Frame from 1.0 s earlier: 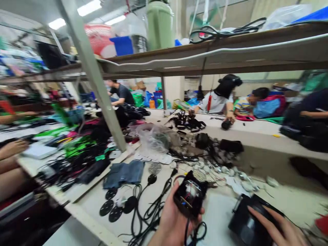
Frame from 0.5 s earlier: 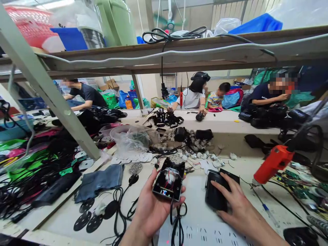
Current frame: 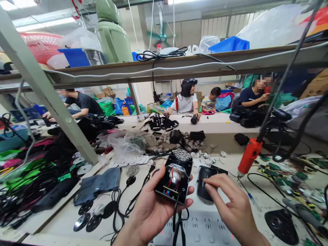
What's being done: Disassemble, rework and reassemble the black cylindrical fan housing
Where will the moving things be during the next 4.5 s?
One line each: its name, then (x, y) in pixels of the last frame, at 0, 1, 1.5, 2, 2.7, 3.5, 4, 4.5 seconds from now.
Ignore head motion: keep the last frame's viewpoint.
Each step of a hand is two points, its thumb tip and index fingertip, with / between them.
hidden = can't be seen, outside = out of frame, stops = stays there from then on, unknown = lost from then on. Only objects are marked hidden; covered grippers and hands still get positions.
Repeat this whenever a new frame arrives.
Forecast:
black cylindrical fan housing body: (175, 178) (176, 206) (135, 220) (138, 201) (156, 194) (170, 203) (172, 203) (169, 207)
white wiping tissue: (198, 163) (198, 163) (198, 163) (198, 161) (196, 157) (170, 174) stops
left hand: (164, 167)/(181, 171) (175, 188)/(180, 196) (139, 204)/(139, 214) (138, 190)/(146, 191) (157, 182)/(160, 188) (172, 186)/(174, 187) (174, 186)/(176, 189) (172, 190)/(171, 197)
right hand: (209, 186)/(204, 184) (187, 195)/(187, 209) (145, 213)/(139, 223) (196, 157)/(198, 156) (194, 154)/(193, 154) (175, 176)/(173, 178) (179, 177)/(172, 177) (175, 178)/(174, 181)

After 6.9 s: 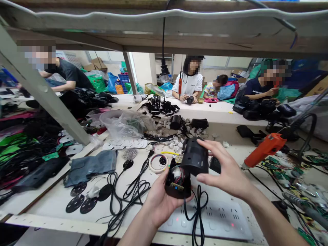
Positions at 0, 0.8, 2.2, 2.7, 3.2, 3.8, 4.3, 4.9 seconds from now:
black cylindrical fan housing body: (178, 180) (165, 173) (171, 173) (171, 174) (174, 174) (173, 174) (173, 173) (170, 173)
black curved housing cover: (195, 157) (197, 166) (194, 168) stops
black power cord with plug: (199, 212) (199, 212) (181, 199) (181, 199) (186, 195) (188, 194) (188, 194) (206, 210)
left hand: (170, 167)/(185, 173) (157, 163)/(172, 166) (162, 165)/(175, 169) (163, 166)/(175, 170) (164, 165)/(175, 167) (165, 165)/(174, 166) (166, 165)/(175, 166) (163, 166)/(174, 169)
right hand: (198, 171)/(197, 142) (194, 173)/(197, 154) (184, 196)/(178, 210) (181, 200)/(177, 201) (184, 195)/(178, 183) (186, 195)/(175, 190) (183, 194)/(175, 183) (196, 184)/(198, 158)

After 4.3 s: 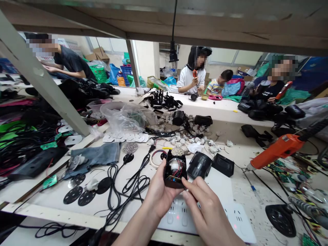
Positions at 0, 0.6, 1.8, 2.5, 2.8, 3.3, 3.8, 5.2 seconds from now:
black cylindrical fan housing body: (175, 170) (172, 170) (179, 176) (181, 177) (182, 177) (183, 177) (183, 177) (180, 177)
black curved housing cover: (199, 166) (198, 166) (184, 163) (187, 163) (187, 164) (187, 164) (188, 164) (186, 170)
black power cord with plug: (191, 193) (209, 214) stops
left hand: (168, 161)/(178, 163) (165, 162)/(176, 166) (172, 163)/(185, 165) (175, 163)/(187, 164) (176, 163)/(189, 164) (175, 163)/(189, 163) (173, 160)/(189, 162) (180, 169)/(181, 167)
right hand: (186, 192)/(177, 180) (198, 181)/(200, 155) (186, 180)/(181, 149) (187, 182)/(183, 151) (189, 181)/(184, 151) (188, 179)/(184, 151) (188, 180)/(184, 152) (199, 149)/(195, 144)

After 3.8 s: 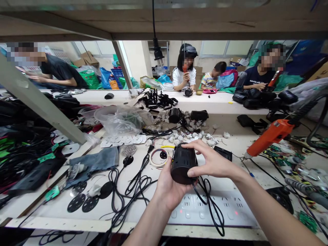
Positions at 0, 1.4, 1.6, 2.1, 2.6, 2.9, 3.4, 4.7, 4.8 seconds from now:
black cylindrical fan housing body: (182, 172) (180, 173) (185, 175) (186, 185) (193, 211) outside outside outside outside
black curved housing cover: (184, 160) (184, 166) (189, 169) (191, 188) (200, 204) outside outside outside outside
left hand: (171, 157)/(187, 157) (179, 166)/(180, 163) (184, 169)/(182, 163) (185, 172)/(187, 169) (185, 189)/(214, 206) (199, 213)/outside (221, 232)/outside (227, 245)/outside (224, 240)/outside
right hand: (187, 174)/(181, 148) (195, 143)/(191, 140) (187, 149)/(194, 158) (186, 158)/(183, 154) (230, 168)/(203, 169) (269, 210)/(227, 212) (297, 245)/outside (267, 240)/outside (259, 207)/(238, 213)

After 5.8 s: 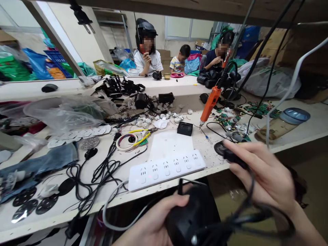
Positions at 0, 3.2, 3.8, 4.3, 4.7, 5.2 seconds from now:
black cylindrical fan housing body: (192, 217) (210, 201) (209, 200) (207, 226) (166, 160) (167, 141)
black curved housing cover: (195, 210) (212, 196) (212, 195) (209, 218) (166, 156) (167, 139)
black power cord with plug: (243, 198) hidden (202, 159) (204, 172) (201, 171) (183, 160)
left hand: (186, 196)/(193, 203) (207, 187)/(214, 195) (208, 185)/(213, 195) (208, 195)/(217, 216) (171, 157)/(169, 155) (169, 140)/(165, 137)

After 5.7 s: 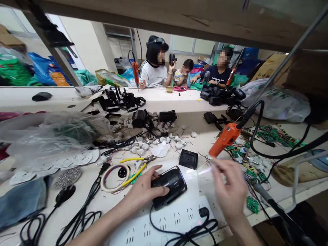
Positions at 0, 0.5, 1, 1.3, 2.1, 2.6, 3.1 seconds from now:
orange electric screwdriver: (224, 139) (215, 149) (212, 168) (220, 182) (204, 195) (196, 157) (185, 157)
left hand: (167, 186)/(164, 168) (166, 182)/(170, 171) (165, 184)/(170, 170) (166, 186)/(170, 171) (166, 187)/(171, 172) (165, 188)/(168, 173) (165, 188)/(165, 175)
right hand: (212, 166)/(209, 157) (209, 152)/(209, 138) (247, 177)/(195, 151) (262, 190)/(191, 163) (198, 187)/(172, 185) (226, 164)/(174, 153) (209, 164)/(166, 157)

